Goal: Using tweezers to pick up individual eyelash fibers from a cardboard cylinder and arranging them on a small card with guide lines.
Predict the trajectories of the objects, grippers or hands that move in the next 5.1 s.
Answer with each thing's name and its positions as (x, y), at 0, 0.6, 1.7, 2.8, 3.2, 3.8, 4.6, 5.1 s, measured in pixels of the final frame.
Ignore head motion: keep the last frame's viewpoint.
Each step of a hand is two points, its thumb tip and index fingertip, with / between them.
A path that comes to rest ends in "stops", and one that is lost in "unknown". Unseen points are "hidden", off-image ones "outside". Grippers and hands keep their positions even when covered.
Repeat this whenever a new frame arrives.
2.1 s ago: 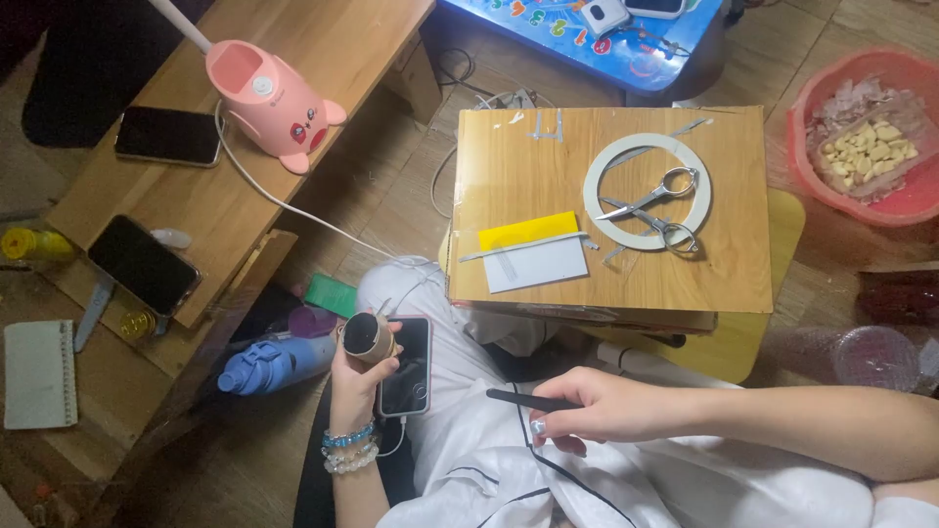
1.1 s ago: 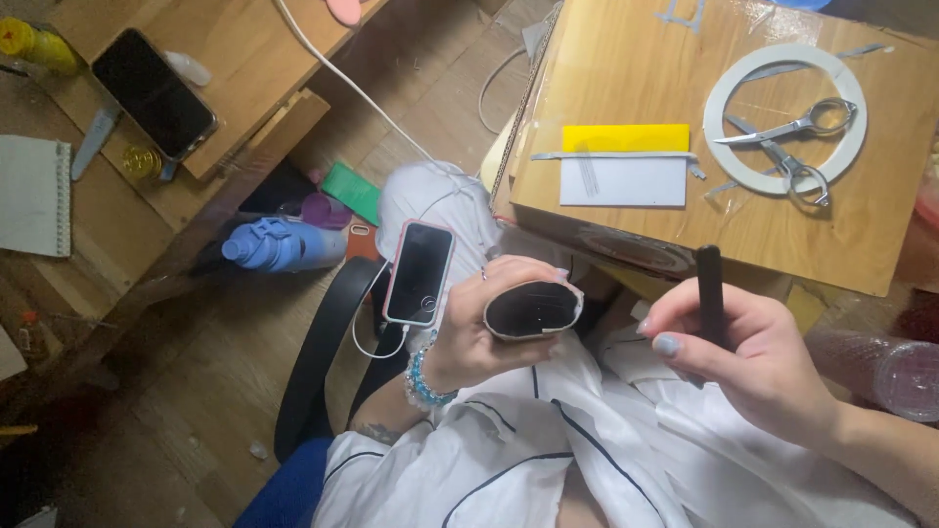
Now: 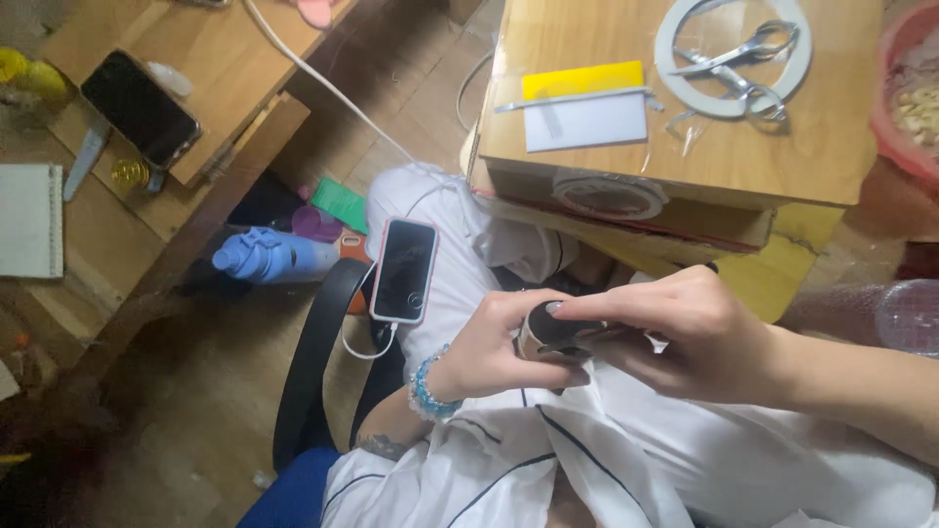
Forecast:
cardboard cylinder of black lash fibers: (552, 333) (557, 294) (572, 282) (566, 271) (569, 268) (570, 268) (585, 299) (587, 298)
black tweezers: (605, 334) (707, 330) (813, 328) (717, 360) (722, 362) (715, 345) (671, 323) (658, 323)
left hand: (581, 378)/(586, 323) (571, 345)/(595, 261) (602, 335)/(602, 259) (601, 328)/(575, 225) (606, 321)/(577, 224) (609, 317)/(574, 224) (614, 348)/(604, 268) (617, 343)/(603, 268)
right hand: (592, 338)/(563, 312) (708, 350)/(678, 358) (918, 317)/(793, 305) (649, 359)/(645, 321) (652, 358)/(657, 324) (653, 357)/(648, 302) (625, 316)/(608, 302) (616, 322)/(608, 296)

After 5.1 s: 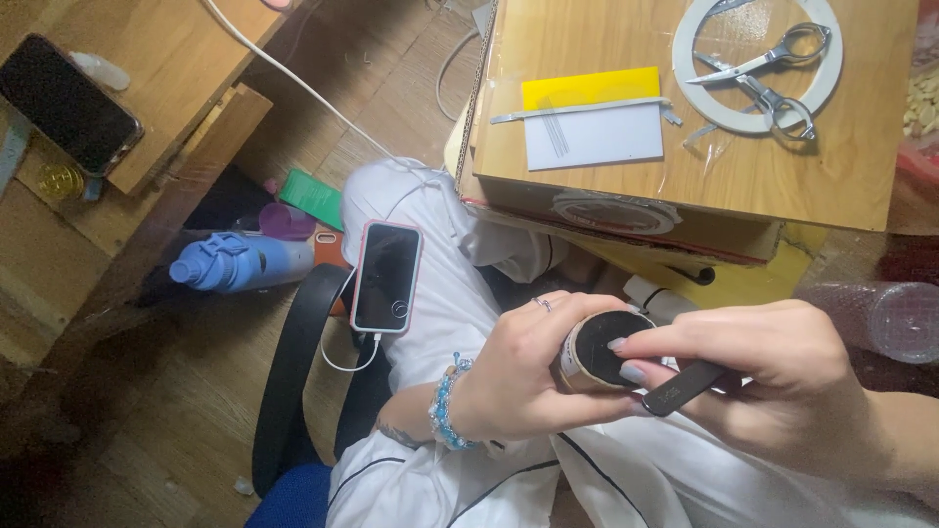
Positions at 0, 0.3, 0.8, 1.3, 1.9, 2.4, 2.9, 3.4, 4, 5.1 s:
cardboard cylinder of black lash fibers: (606, 352) (611, 346) (610, 338) (603, 319) (561, 293) (547, 272) (539, 279) (558, 330) (561, 332) (532, 267)
black tweezers: (687, 386) (682, 377) (714, 364) (677, 304) outside outside outside (610, 344) (580, 356) outside
loose black eyelash fibers: hidden hidden hidden hidden (596, 33) (583, 44) (568, 45) stops
left hand: (641, 408)/(623, 317) (644, 388)/(624, 310) (652, 391)/(624, 299) (641, 369)/(618, 284) (594, 332)/(574, 259) (577, 308)/(559, 239) (576, 325)/(550, 241) (599, 378)/(578, 288) (605, 384)/(583, 291) (558, 305)/(545, 234)
right hand: (638, 379)/(629, 351) (630, 373)/(632, 352) (654, 345)/(656, 335) (697, 295)/(697, 293) (605, 7)/(613, 31) (589, 14)/(606, 17) outside/(687, 1) (594, 356)/(575, 320) (602, 345)/(588, 325) (624, 23)/(630, 47)

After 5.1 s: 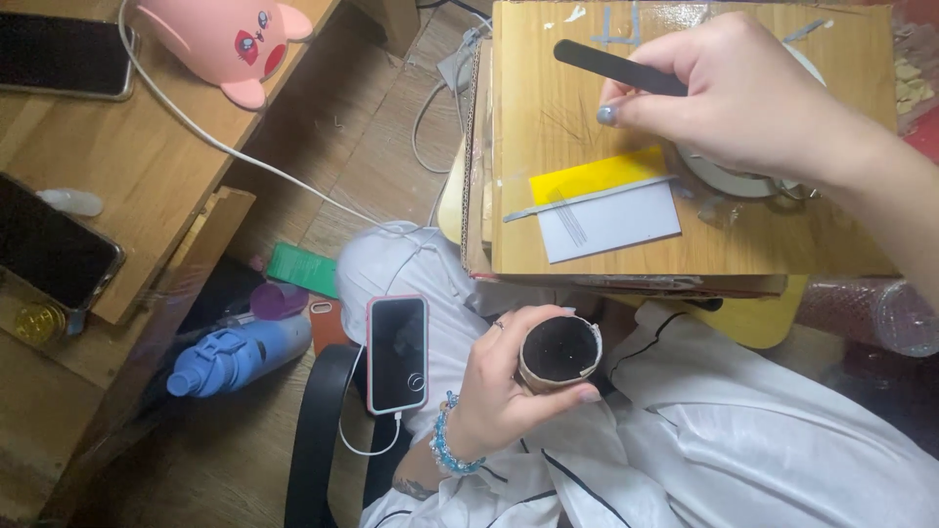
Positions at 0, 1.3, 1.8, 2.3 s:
cardboard cylinder of black lash fibers: (559, 353) (141, 255) (150, 133) (141, 124)
black tweezers: (628, 70) hidden (742, 339) (738, 340)
left hand: (595, 394)/(565, 315) (187, 269)/(136, 231) (197, 143)/(129, 122) (190, 129)/(80, 107)

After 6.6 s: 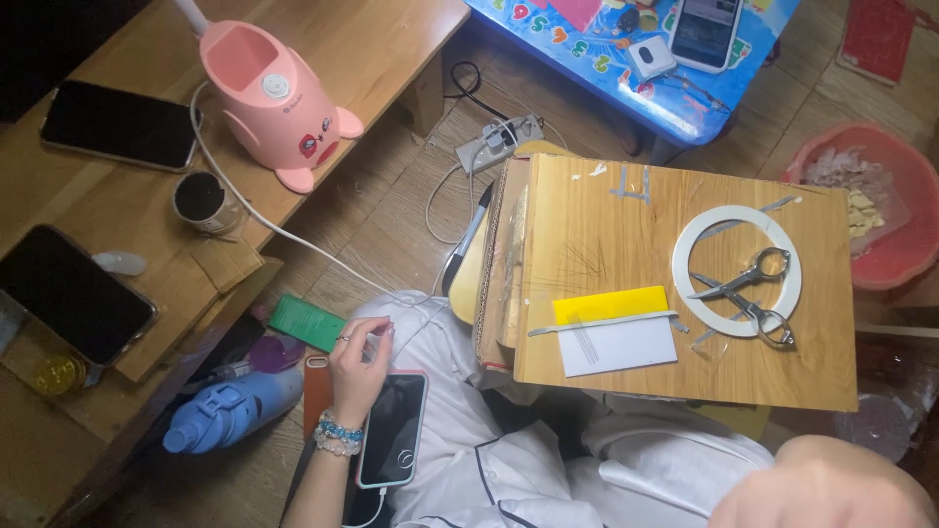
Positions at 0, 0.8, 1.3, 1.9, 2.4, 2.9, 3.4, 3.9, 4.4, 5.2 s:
black tweezers: hidden (820, 436) (799, 425) (830, 509) (900, 487) outside outside outside hidden hidden
wooden work board: (687, 282) (687, 282) (687, 282) (687, 282) (687, 282) (687, 282) (687, 282) (687, 282) (687, 285) (707, 312)
left hand: (389, 329)/(389, 321) (393, 338)/(397, 331) (394, 339)/(397, 331) (398, 338)/(401, 332) (405, 337)/(406, 332) (406, 341)/(410, 334) (445, 347)/(452, 342) (509, 330)/(495, 254) (515, 232)/(538, 179) (513, 288)/(539, 239)
right hand: outside (802, 496)/outside (755, 473)/(759, 501) outside/(767, 509) unknown

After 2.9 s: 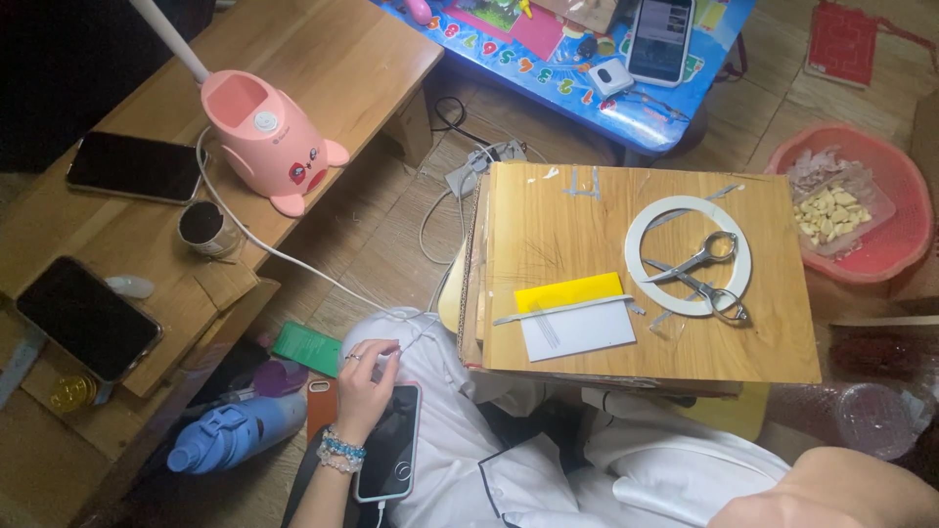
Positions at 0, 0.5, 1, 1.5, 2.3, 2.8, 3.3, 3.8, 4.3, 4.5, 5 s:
black tweezers: (850, 395) (914, 378) (880, 391) hidden hidden (760, 381) (706, 342) (695, 390) (685, 391) (684, 390) (695, 384)
wooden work board: (646, 270) (646, 270) (646, 270) (645, 276) (666, 300) (671, 303) (662, 301) stops
left hand: (394, 354)/(398, 347) (425, 353)/(432, 347) (469, 321)/(460, 257) (469, 232)/(495, 187) (473, 284)/(499, 241) (487, 309)/(489, 260) (483, 401)/(471, 345) (486, 436)/(492, 387) (484, 429)/(491, 384) stops
right hand: outside/(832, 519) (909, 410)/(898, 460) (880, 420)/(882, 469) unknown

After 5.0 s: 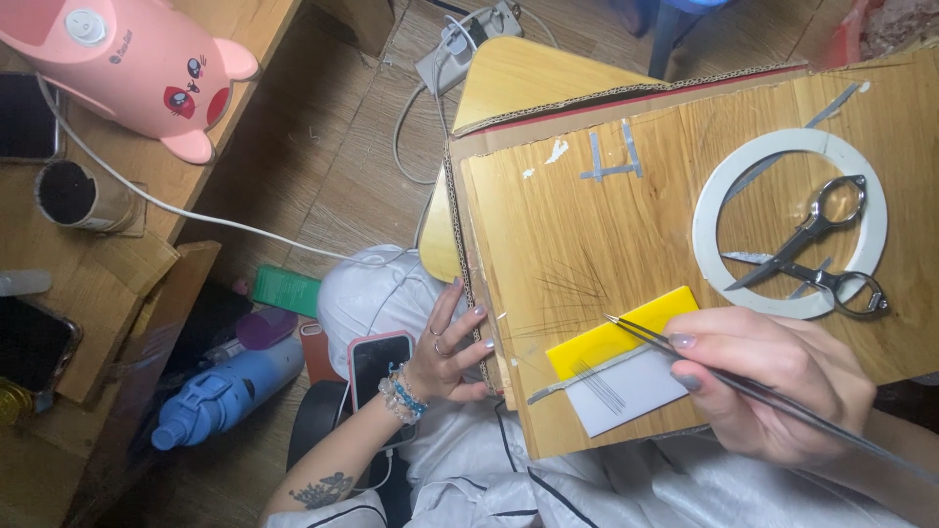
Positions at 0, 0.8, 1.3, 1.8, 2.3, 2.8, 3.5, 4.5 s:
black tweezers: (770, 399) (806, 355) (798, 409) (855, 391) (930, 439) outside outside (926, 511)
wooden work board: (716, 252) (716, 252) (716, 252) (711, 245) (690, 251) (673, 242) (754, 259) (754, 259)
left hand: (484, 392)/(489, 345) (485, 391)/(489, 344) (489, 391)/(489, 344) (487, 391)/(487, 342) (500, 366)/(497, 346) (505, 341)/(489, 324) outside/(708, 486) (721, 517)/(725, 510)
right hand: (684, 370)/(693, 341) (753, 335)/(739, 343) (775, 388)/(746, 426) (865, 381)/(795, 382) outside/(881, 437) (894, 341)/(857, 360) outside (889, 503)/(867, 500)

